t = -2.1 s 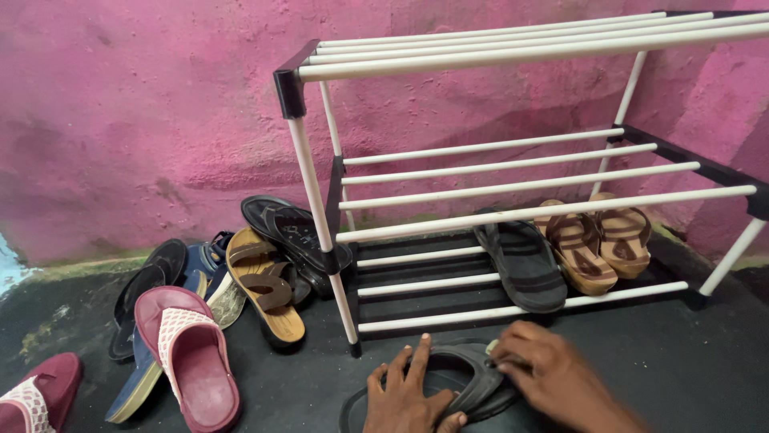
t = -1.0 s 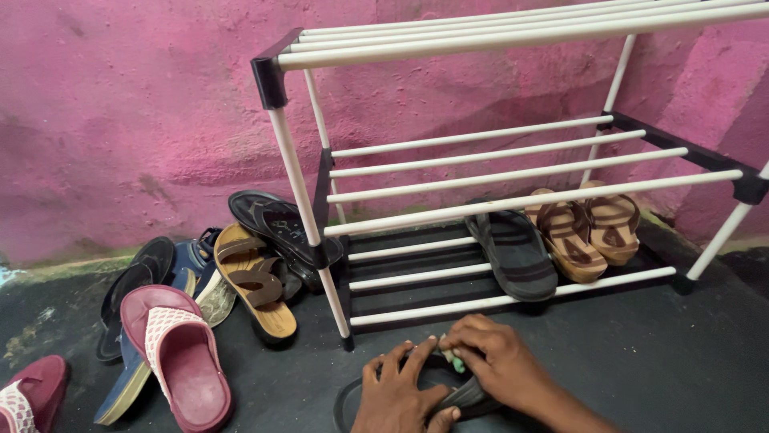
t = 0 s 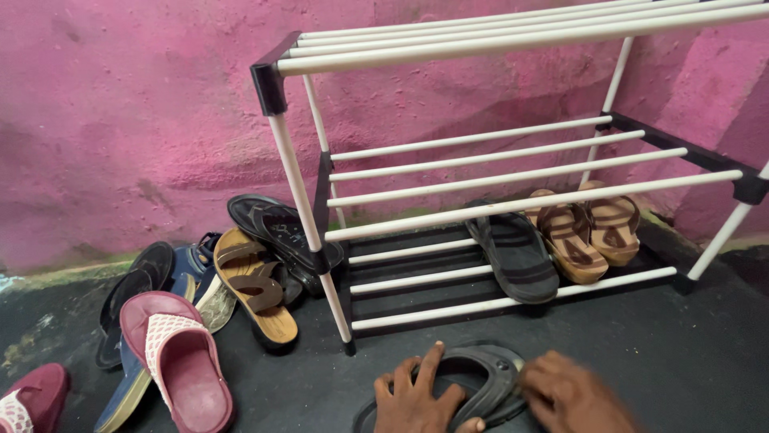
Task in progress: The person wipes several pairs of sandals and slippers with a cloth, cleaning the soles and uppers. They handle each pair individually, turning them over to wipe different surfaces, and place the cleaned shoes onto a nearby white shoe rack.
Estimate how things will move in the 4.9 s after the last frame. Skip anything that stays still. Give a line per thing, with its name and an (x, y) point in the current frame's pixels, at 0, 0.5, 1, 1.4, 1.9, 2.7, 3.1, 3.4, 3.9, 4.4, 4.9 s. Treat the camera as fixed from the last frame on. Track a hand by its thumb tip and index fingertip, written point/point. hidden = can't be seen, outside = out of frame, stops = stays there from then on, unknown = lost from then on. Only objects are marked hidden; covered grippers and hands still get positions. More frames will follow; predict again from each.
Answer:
dark grey flip-flop: (447, 397) (453, 397) (452, 396) (460, 395) (461, 400) (463, 401) (464, 399) (464, 401) (464, 401) (465, 404) (457, 400)
small green cloth: (519, 367) (518, 362) (518, 357) (517, 353) (523, 365) (502, 355) (513, 351) (461, 355) (472, 359) (505, 364) (488, 396)
left hand: (484, 424)/(454, 401) (465, 422)/(459, 416) (460, 412)/(454, 411) (461, 421)/(457, 417) (459, 430)/(459, 430) (463, 421)/(456, 419) (463, 426)/(454, 425) (460, 426)/(457, 424) (461, 430)/(456, 428) (464, 429)/(453, 431) (486, 429)/(465, 412)
right hand: (534, 400)/(522, 384) (534, 399)/(519, 383) (529, 406)/(519, 398) (545, 381)/(526, 359) (538, 385)/(526, 372) (515, 366)/(510, 366) (519, 359)/(519, 357) (480, 369)/(468, 367) (493, 374)/(483, 373) (522, 371)/(520, 367) (518, 422)/(507, 409)

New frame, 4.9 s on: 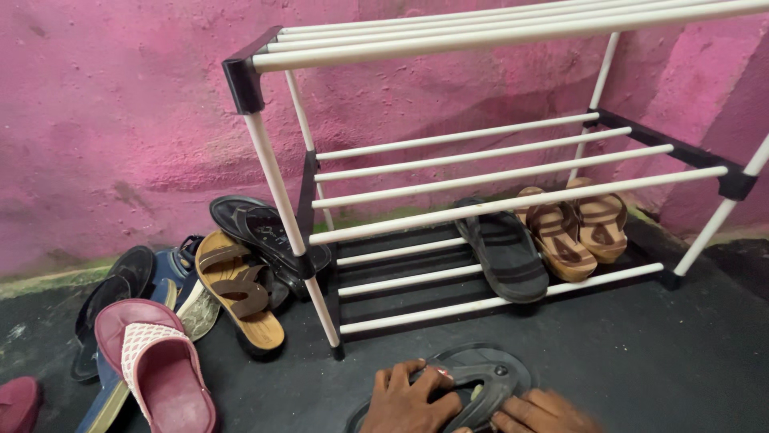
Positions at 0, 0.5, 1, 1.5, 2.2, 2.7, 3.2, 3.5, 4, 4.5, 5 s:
dark grey flip-flop: (447, 399) (452, 404) (454, 400) (452, 405) (493, 400) (512, 404) (517, 398) (512, 391) (503, 395) stops
small green cloth: (478, 393) (533, 382) (524, 362) (522, 375) (436, 409) (452, 405) (468, 402) (476, 400) (483, 417) (487, 397) hidden
left hand: (476, 429)/(455, 411) outside/(449, 414) outside/(449, 418) outside/(424, 367) outside/(438, 373) (482, 405)/(498, 396) (496, 400)/(502, 393) (468, 409)/(468, 402) (474, 420)/(472, 412) (472, 401)/(478, 392) (486, 405)/(498, 397)
right hand: (509, 418)/(497, 406) (538, 403)/(522, 392) (542, 380)/(529, 364) (543, 389)/(527, 367) (457, 405)/(449, 379) (535, 384)/(514, 350) (539, 377)/(518, 347) (539, 374)/(521, 348) (541, 371)/(520, 347) (541, 368)/(522, 343) (537, 366)/(522, 345)

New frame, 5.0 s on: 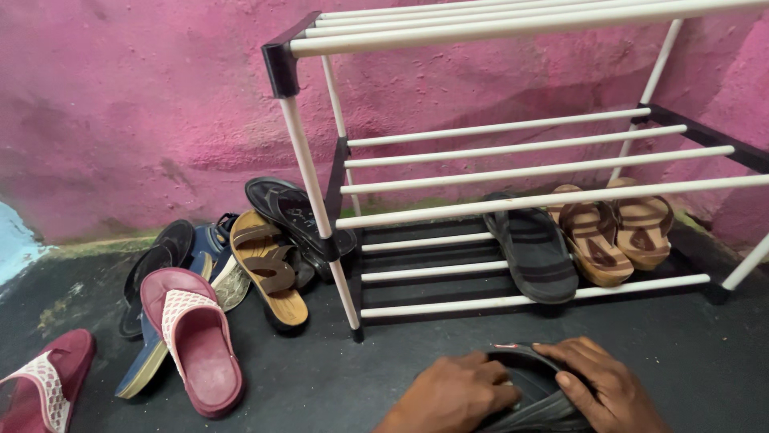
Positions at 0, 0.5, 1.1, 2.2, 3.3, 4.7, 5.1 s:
dark grey flip-flop: (519, 391) (520, 391) (527, 394) (529, 394) (507, 395) (514, 393) (499, 395)
small green cloth: hidden hidden hidden hidden hidden (532, 415) (549, 390)
left hand: (497, 399)/(510, 393) (520, 407)/(534, 400) (508, 395)/(511, 393) (530, 390)/(541, 388) (429, 417)/(426, 410) (530, 408)/(537, 386) (446, 427)/(460, 397)
right hand: (554, 367)/(540, 345) (558, 369)/(542, 345) (560, 370)/(544, 348) (560, 371)/(544, 350) (557, 368)/(543, 350) (545, 425)/(539, 382) (555, 393)/(548, 373)

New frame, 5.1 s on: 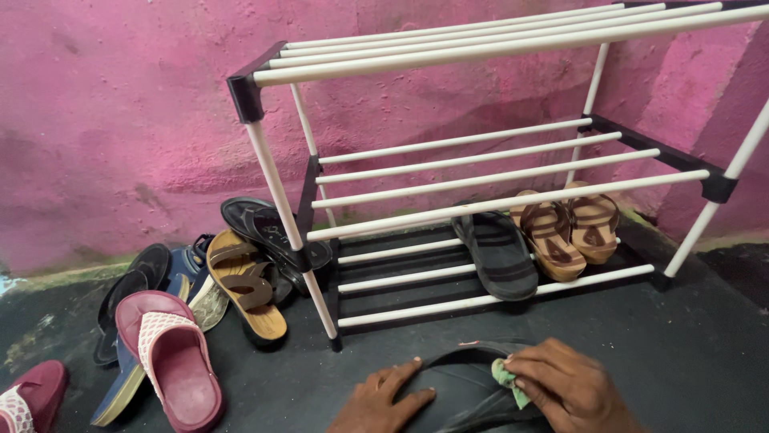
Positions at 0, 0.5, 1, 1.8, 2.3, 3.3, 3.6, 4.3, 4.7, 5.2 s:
dark grey flip-flop: (469, 391) (488, 378) (497, 378) (492, 376) (487, 375) (498, 375) stops
small green cloth: (509, 380) (475, 404) (457, 410) (446, 419) (487, 359) (473, 405) (435, 420) (482, 393) (575, 332) (577, 331)
left hand: (420, 426)/(433, 396) (441, 412)/(443, 398) (447, 414)/(456, 400) (451, 416)/(453, 403) (451, 413)/(455, 405) (450, 412)/(456, 404) stops
right hand: (514, 382)/(507, 364) (491, 395)/(476, 375) (469, 409)/(468, 399) (499, 378)/(488, 364) (510, 374)/(488, 359) (500, 420)/(477, 403) (535, 381)/(518, 358) (483, 414)/(471, 394) (595, 347)/(588, 325) (590, 357)/(582, 338)

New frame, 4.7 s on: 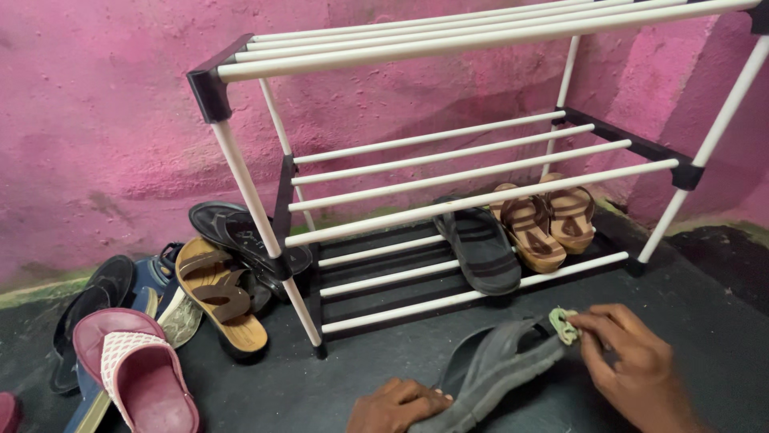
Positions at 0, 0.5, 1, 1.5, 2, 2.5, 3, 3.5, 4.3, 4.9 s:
dark grey flip-flop: (489, 374) (487, 376) (490, 376) (492, 375) (492, 386) (489, 390) (488, 370) (482, 381) (478, 379) (472, 383)
small green cloth: (564, 325) (565, 324) (513, 370) (475, 393) (572, 326) (573, 344) (578, 330) (561, 336) (441, 377) (501, 342)
left hand: (443, 410)/(447, 404) (441, 410)/(447, 406) (446, 414)/(449, 406) (447, 414)/(451, 405) (440, 421)/(455, 411) (451, 425)/(446, 400) (414, 397)/(428, 357) (430, 411)/(440, 365) (419, 418)/(430, 359) outside/(430, 372)
right hand: (583, 339)/(575, 318) (580, 349)/(570, 331) (525, 403)/(510, 384) (524, 385)/(513, 367) (593, 332)/(584, 325) (580, 352)/(580, 345) (583, 339)/(576, 322) (568, 337)/(561, 323) (448, 399)/(438, 383) (524, 358)/(500, 333)

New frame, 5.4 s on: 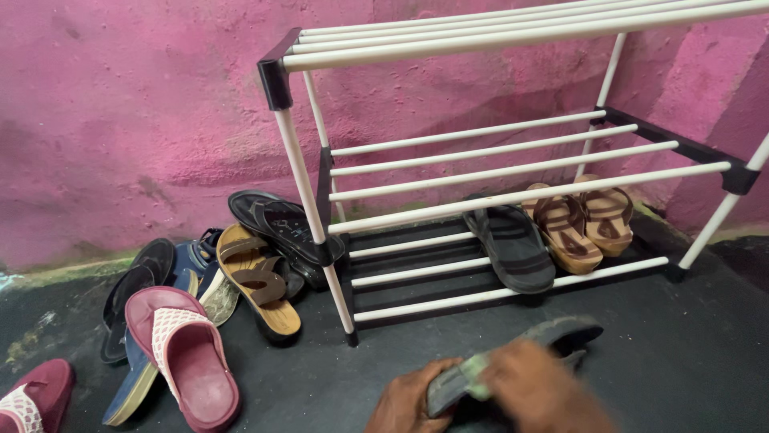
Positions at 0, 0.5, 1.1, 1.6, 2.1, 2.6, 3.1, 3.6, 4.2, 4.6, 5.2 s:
dark grey flip-flop: (507, 369) (514, 368) (489, 377) (535, 365) (543, 354) (501, 367) (501, 375) (495, 383) (494, 378) (500, 373) (493, 376)
small green cloth: (476, 373) (435, 378) (533, 335) (564, 303) (602, 313) (539, 317) (549, 318) (556, 323) (512, 335) (544, 321) (516, 337)
left hand: (452, 410)/(459, 361) (449, 388)/(443, 354) (487, 369)/(469, 340) (561, 350)/(541, 298) (549, 359)/(539, 307) (523, 370)/(504, 329) (529, 371)/(501, 341) (493, 432)/(479, 338) (490, 420)/(475, 332) (458, 387)/(483, 337) (477, 405)/(474, 344)
right hand: (495, 391)/(485, 380) (439, 407)/(436, 390) (552, 339)/(538, 321) (567, 352)/(563, 334) (628, 315)/(617, 298) (564, 346)/(550, 323) (549, 371)/(545, 345) (560, 353)/(547, 336) (527, 356)/(521, 340) (558, 332)/(547, 315) (543, 357)/(525, 343)

